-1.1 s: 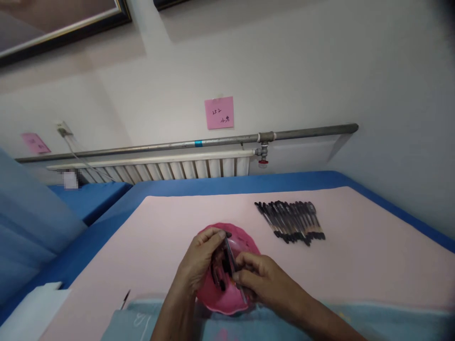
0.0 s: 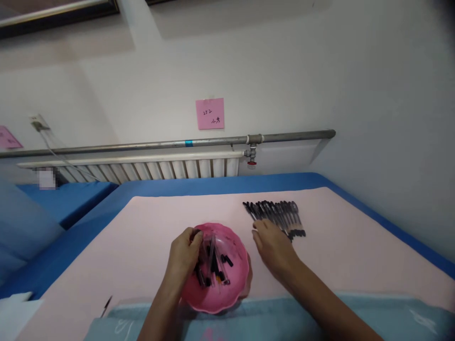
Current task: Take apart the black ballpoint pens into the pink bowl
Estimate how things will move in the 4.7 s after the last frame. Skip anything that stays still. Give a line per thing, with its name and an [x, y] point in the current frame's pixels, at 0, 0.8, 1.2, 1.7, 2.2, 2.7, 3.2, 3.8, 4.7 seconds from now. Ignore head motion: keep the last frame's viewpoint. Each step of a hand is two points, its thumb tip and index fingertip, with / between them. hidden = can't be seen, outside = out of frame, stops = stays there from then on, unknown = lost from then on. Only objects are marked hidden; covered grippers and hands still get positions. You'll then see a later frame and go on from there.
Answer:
black ballpoint pen: hidden [239, 229] [221, 254] [231, 261] [224, 264] [221, 267] [220, 273] [221, 271] [236, 256]
clear and black pen cap: hidden [228, 210] [205, 230] [191, 238] hidden hidden hidden hidden hidden
left hand: [201, 231]/[204, 237] [214, 240]/[215, 247] [205, 223]/[204, 233] [194, 225]/[187, 241] [207, 227]/[209, 232] [208, 225]/[208, 232] [207, 225]/[204, 232] [207, 225]/[203, 234] [196, 226]/[191, 237]
right hand: [256, 230]/[253, 235] [244, 236]/[240, 232] [229, 264]/[224, 260] [236, 267]/[235, 267] [228, 270]/[227, 271] [221, 276]/[226, 272] [219, 270]/[220, 278] [218, 271]/[219, 274] [230, 265]/[234, 260]

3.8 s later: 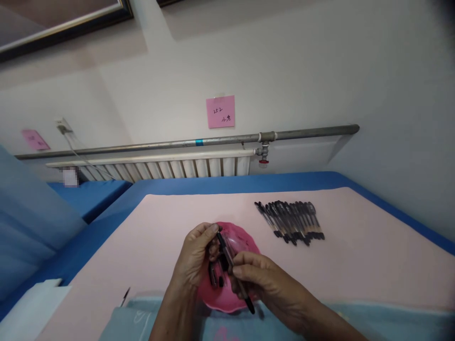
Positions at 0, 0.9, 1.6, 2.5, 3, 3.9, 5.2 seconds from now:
black ballpoint pen: [235, 271] [250, 257] [247, 256] [239, 268] [237, 271] [246, 250] [257, 235]
left hand: [220, 224]/[216, 233] [209, 225]/[203, 236] [212, 245]/[211, 251] [229, 231]/[226, 244] [232, 233]/[227, 243] [237, 247]/[233, 258] [252, 255]/[249, 267]
right hand: [233, 271]/[234, 274] [244, 265]/[248, 261] [242, 260]/[248, 258] [238, 272]/[241, 274] [236, 277]/[238, 278] [240, 252]/[245, 258] [250, 236]/[250, 241]

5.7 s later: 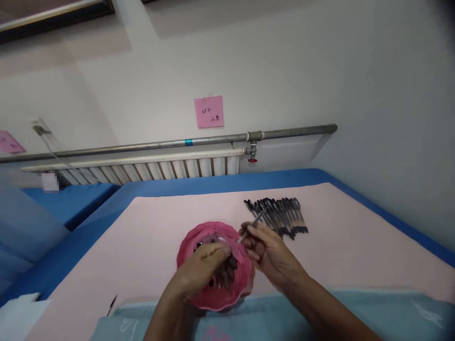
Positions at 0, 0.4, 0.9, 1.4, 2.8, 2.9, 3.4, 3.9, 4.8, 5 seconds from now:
black ballpoint pen: [252, 226] [237, 241] [224, 269] [222, 277] hidden hidden hidden hidden hidden hidden
black ballpoint pen: hidden hidden hidden hidden hidden hidden hidden [235, 278] [229, 265] [225, 265]
left hand: [231, 246]/[232, 267] [217, 250]/[219, 257] [216, 232]/[221, 238] [177, 214]/[177, 218] [207, 236]/[208, 240] [207, 236]/[209, 240] [212, 236]/[213, 240] [197, 219]/[196, 229] [213, 229]/[213, 234] [210, 227]/[212, 231]
right hand: [244, 228]/[244, 229] [230, 247]/[235, 253] [221, 278]/[220, 279] [228, 295]/[228, 296] [282, 229]/[276, 230] [280, 229]/[275, 230] [275, 231]/[269, 232] [234, 276]/[227, 273] [227, 270]/[228, 260] [226, 265]/[226, 270]

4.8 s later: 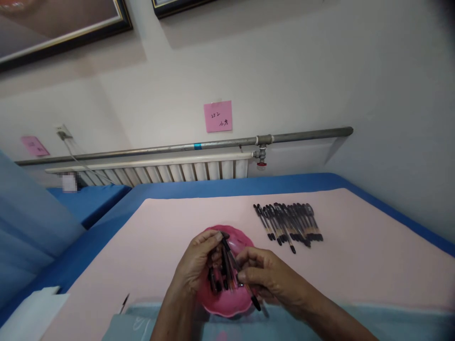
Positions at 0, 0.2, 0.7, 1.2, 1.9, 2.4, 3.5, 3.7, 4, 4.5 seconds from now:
black ballpoint pen: [240, 271] [236, 270] [238, 274] [237, 275] [245, 259] [238, 271] [241, 263] [240, 267] [238, 271] [243, 249]
left hand: [224, 233]/[224, 238] [222, 231]/[223, 235] [222, 232]/[224, 237] [222, 233]/[224, 237] [216, 236]/[207, 250] [227, 237]/[228, 243] [228, 237]/[224, 250] [228, 233]/[223, 248] [229, 236]/[223, 248] [233, 239]/[228, 250]
right hand: [239, 276]/[239, 265] [238, 270]/[237, 275] [235, 269]/[238, 274] [235, 271]/[235, 273] [241, 259]/[244, 261] [233, 267]/[239, 272] [238, 261]/[243, 267] [237, 264]/[241, 270] [235, 267]/[240, 274] [240, 249]/[245, 257]

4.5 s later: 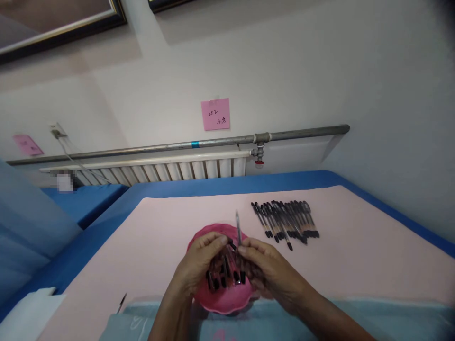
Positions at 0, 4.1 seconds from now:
black ballpoint pen: [240, 246] [224, 222]
left hand: [230, 237]/[225, 247] [224, 227]/[229, 243]

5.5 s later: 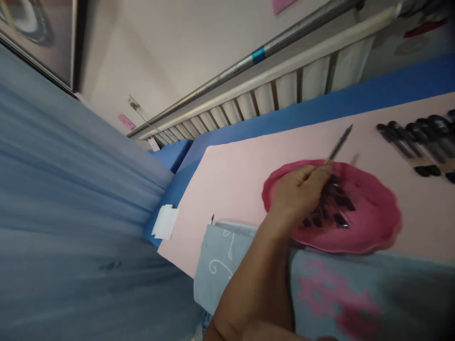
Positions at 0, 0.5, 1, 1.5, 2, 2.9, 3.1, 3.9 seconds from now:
black ballpoint pen: hidden hidden [327, 142] outside outside outside outside [397, 215]

